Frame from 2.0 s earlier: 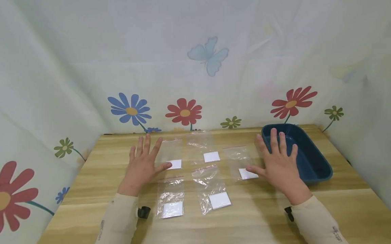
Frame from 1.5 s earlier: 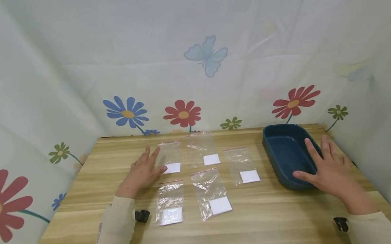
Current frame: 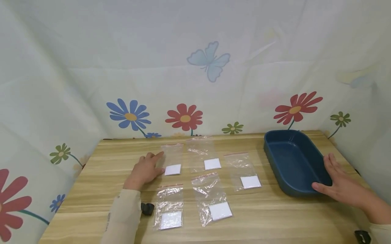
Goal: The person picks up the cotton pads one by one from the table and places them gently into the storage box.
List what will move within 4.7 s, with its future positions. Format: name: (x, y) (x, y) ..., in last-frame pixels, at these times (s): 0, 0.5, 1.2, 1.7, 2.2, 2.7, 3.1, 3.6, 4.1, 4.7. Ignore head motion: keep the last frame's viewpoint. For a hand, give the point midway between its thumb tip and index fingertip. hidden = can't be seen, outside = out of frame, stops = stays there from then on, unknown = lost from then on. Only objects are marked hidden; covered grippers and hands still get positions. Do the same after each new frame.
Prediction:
clear zip bag with white cotton pad: (172, 161) (165, 158) (165, 147) (164, 146) (165, 149) (186, 161) (204, 150) (232, 146) (259, 146) (282, 148)
left hand: (161, 159) (156, 160) (156, 149) (157, 147) (158, 147) (176, 153) (193, 142) (222, 142) (247, 139) (272, 140)

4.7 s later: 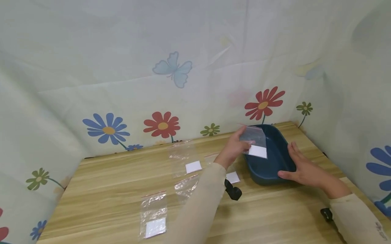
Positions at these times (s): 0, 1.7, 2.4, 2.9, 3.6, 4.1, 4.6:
clear zip bag with white cotton pad: (254, 142) (269, 156) (266, 157) stops
clear zip bag with white cotton pad: (153, 215) (153, 215) (153, 215) (153, 215) (150, 211) (150, 203) (149, 194)
left hand: (244, 135) (262, 147) (223, 141) (172, 150) (144, 195) (143, 185) (143, 176)

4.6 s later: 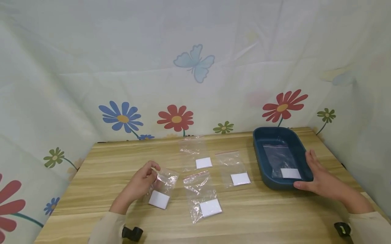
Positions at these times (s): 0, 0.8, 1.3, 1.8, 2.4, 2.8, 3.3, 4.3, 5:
clear zip bag with white cotton pad: (161, 188) (163, 183) (161, 181) (157, 180) (156, 180) (157, 179) (157, 174) (161, 170) (176, 160)
left hand: (155, 169) (156, 168) (156, 166) (156, 167) (153, 173) (154, 169) (153, 165) (157, 162) (169, 151)

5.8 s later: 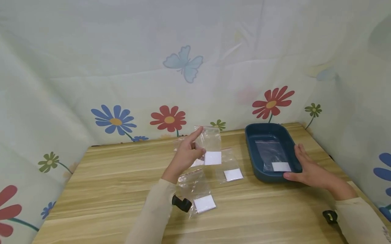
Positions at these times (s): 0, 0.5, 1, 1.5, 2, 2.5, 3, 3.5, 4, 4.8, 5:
clear zip bag with white cotton pad: (208, 146) (240, 144) (250, 149) (261, 146) (272, 150) (276, 155) stops
left hand: (201, 137) (230, 135) (239, 141) (252, 137) (264, 140) (270, 149) unknown

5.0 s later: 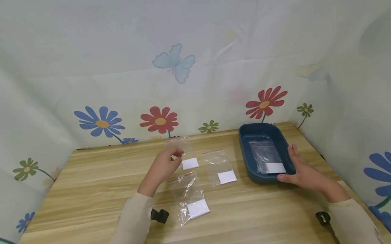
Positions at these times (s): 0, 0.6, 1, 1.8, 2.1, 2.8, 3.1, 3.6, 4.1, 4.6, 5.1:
clear zip bag with white cotton pad: (189, 197) (187, 197) (184, 198) (180, 185) (177, 180) (174, 164) (176, 166) (186, 165) (221, 156) (257, 148) (272, 151)
left hand: (180, 155) (170, 182) (169, 180) (174, 165) (174, 165) (173, 160) (172, 158) (181, 157) (210, 147) (242, 140) (260, 142)

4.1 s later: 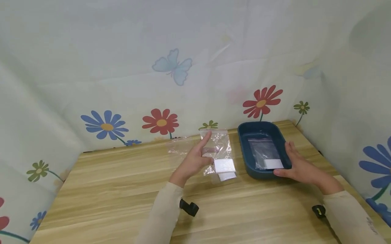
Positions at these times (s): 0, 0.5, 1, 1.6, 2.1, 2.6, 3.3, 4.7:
clear zip bag with white cotton pad: (217, 152) (251, 145) (267, 148) (267, 152) (268, 151) (269, 152) (265, 154) (265, 154)
clear zip bag with white cotton pad: (223, 173) (223, 173) (223, 173) (223, 173) (223, 173) (223, 173) (220, 165) (209, 155)
left hand: (208, 145) (240, 138) (258, 140) (258, 142) (258, 143) (254, 140) (208, 157) (200, 149)

